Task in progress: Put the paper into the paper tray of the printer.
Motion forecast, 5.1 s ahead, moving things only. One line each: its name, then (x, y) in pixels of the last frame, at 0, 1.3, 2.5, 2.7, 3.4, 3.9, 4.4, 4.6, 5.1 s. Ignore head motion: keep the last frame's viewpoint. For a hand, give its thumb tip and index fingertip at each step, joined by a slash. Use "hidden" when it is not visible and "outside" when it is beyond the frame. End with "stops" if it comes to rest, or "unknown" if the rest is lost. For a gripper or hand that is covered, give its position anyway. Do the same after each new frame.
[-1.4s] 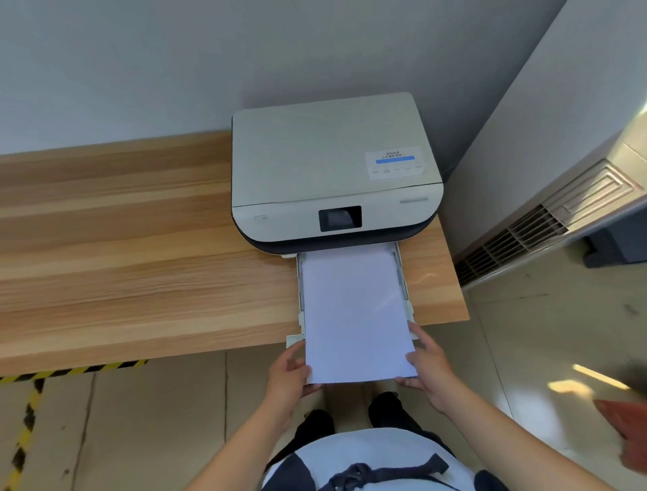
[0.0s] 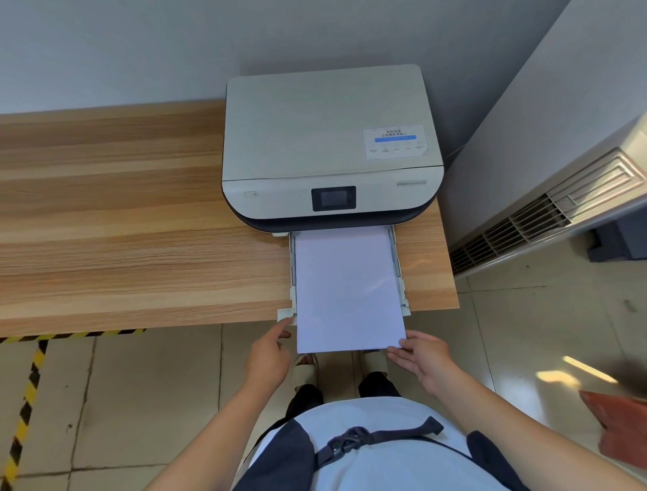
white paper stack: (347, 286) (346, 270) stops
left hand: (278, 346)/(289, 316) (277, 352)/(284, 321) (313, 354)/(312, 314) (311, 354)/(308, 314) (282, 309)/(286, 302) (294, 258)/(290, 261) (292, 245)/(293, 251) (289, 244)/(294, 251) (283, 240)/(293, 250)
right hand: (402, 346)/(398, 336) (396, 322)/(406, 307) (391, 349)/(396, 309) (391, 348)/(396, 309) (432, 303)/(423, 293) (416, 249)/(404, 247) (412, 239)/(401, 243) (408, 235)/(398, 239) (408, 228)/(396, 240)

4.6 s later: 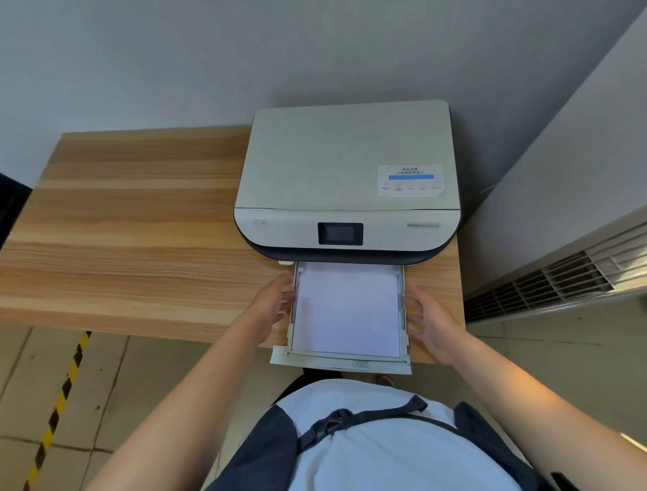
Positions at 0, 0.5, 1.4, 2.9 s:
white paper stack: (349, 308) (349, 308) (349, 308) (347, 267)
printer paper tray: (349, 318) (349, 318) (349, 318) (344, 272)
left hand: (288, 275)/(295, 282) (283, 270)/(295, 280) (251, 352)/(260, 350) (274, 260)/(289, 270)
right hand: (410, 282)/(403, 282) (412, 273)/(403, 282) (437, 346)/(428, 344) (408, 266)/(389, 275)

